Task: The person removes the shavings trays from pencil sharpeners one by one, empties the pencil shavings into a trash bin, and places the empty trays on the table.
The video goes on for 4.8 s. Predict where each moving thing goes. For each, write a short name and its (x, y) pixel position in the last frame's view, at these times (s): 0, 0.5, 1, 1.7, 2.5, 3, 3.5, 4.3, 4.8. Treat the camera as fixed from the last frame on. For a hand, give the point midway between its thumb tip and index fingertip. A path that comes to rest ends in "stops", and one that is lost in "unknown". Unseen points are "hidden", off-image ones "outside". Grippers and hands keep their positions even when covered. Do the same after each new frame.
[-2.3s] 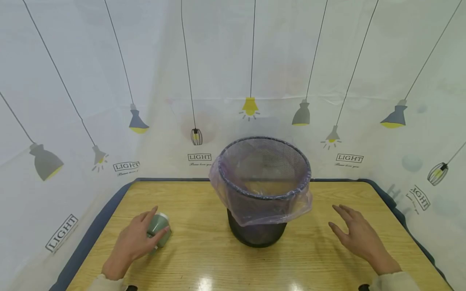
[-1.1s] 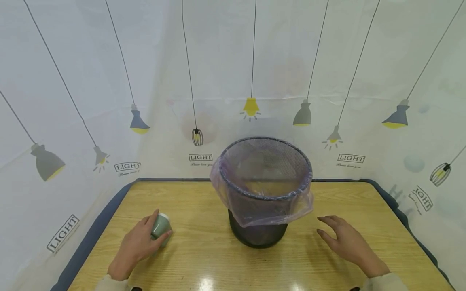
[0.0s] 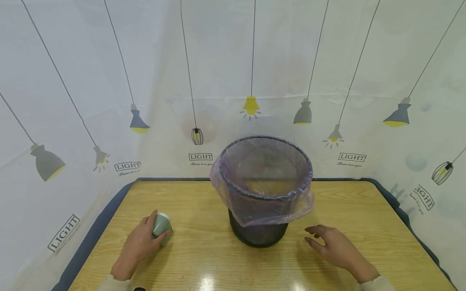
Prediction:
green pencil sharpener: (162, 228) (168, 231) (178, 231) (191, 231) (205, 235) (212, 240) (220, 240) (230, 245) (237, 247)
left hand: (167, 217) (173, 221) (185, 221) (198, 222) (213, 226) (218, 230) (226, 232) (236, 237) (242, 240)
right hand: (302, 231) (296, 233) (291, 232) (287, 233) (283, 234) (282, 234) (279, 235) (275, 238) (271, 239)

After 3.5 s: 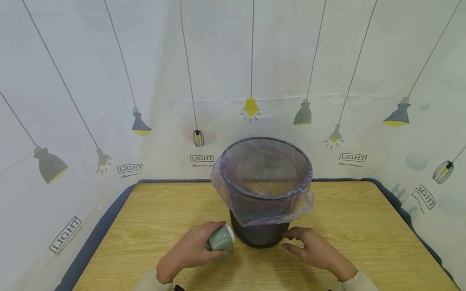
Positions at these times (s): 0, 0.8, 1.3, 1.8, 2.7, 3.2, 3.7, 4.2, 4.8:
green pencil sharpener: (221, 241) (231, 245) (238, 248) (244, 250) (250, 253) (250, 252) (251, 252) stops
left hand: (227, 233) (237, 237) (243, 240) (248, 243) (254, 245) (255, 245) (257, 245) stops
right hand: (280, 235) (276, 238) (272, 240) (270, 243) (261, 248) (258, 250) stops

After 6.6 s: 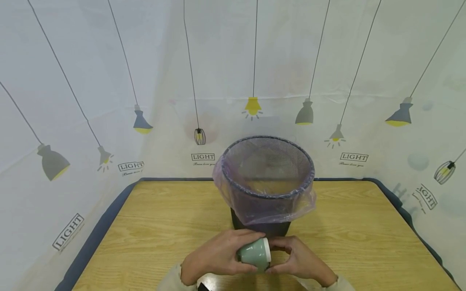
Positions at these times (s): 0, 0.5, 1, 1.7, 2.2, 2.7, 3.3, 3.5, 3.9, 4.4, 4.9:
green pencil sharpener: (254, 254) (253, 254) (253, 254) (251, 254) (250, 254) (250, 254) (248, 254) (247, 254) (245, 253) (243, 253) (237, 252)
right hand: (262, 251) (262, 251) (262, 251) (263, 249) (265, 250) (268, 250) (271, 249) (271, 248) (271, 248) (272, 248) (275, 247)

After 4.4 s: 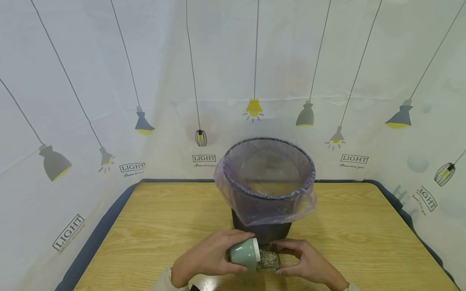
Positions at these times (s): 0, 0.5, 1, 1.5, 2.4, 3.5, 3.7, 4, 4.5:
green pencil sharpener: (244, 254) (238, 254) (229, 253) (224, 252) (218, 252) (214, 253) stops
clear shavings tray: (269, 259) (270, 258) (276, 255) (281, 254) (287, 252) (292, 249) stops
left hand: (251, 246) (245, 246) (237, 245) (233, 245) (225, 244) (220, 245) stops
right hand: (273, 249) (276, 248) (281, 246) (286, 244) (291, 242) (295, 241) stops

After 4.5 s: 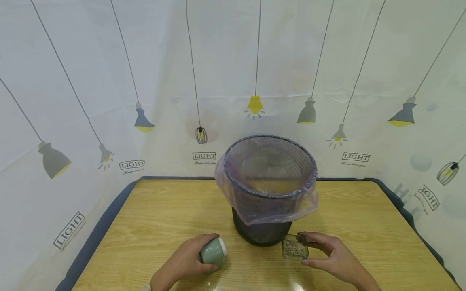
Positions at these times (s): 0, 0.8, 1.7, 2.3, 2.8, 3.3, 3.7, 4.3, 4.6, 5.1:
clear shavings tray: (295, 247) (301, 244) (310, 238) (319, 232) (322, 229) (323, 229) (326, 226) (331, 221) (336, 216) (343, 209)
left hand: (220, 245) (221, 238) (223, 206) (230, 191) (241, 189) (245, 190) (246, 193) stops
right hand: (298, 239) (303, 237) (312, 231) (321, 226) (324, 224) (325, 223) (328, 221) (335, 217) (339, 213) (347, 207)

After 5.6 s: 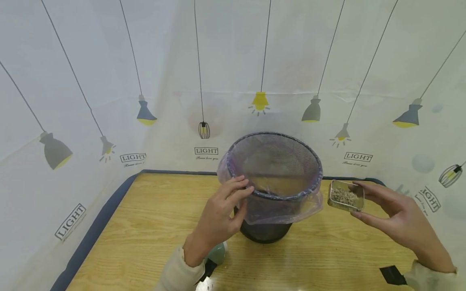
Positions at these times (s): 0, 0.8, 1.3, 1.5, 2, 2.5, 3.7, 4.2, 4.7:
clear shavings tray: (346, 196) (318, 180) (306, 170) (304, 168) (296, 165) (293, 162) (286, 163) stops
right hand: (349, 195) (321, 179) (311, 170) (308, 170) (301, 166) (298, 163) (291, 164) stops

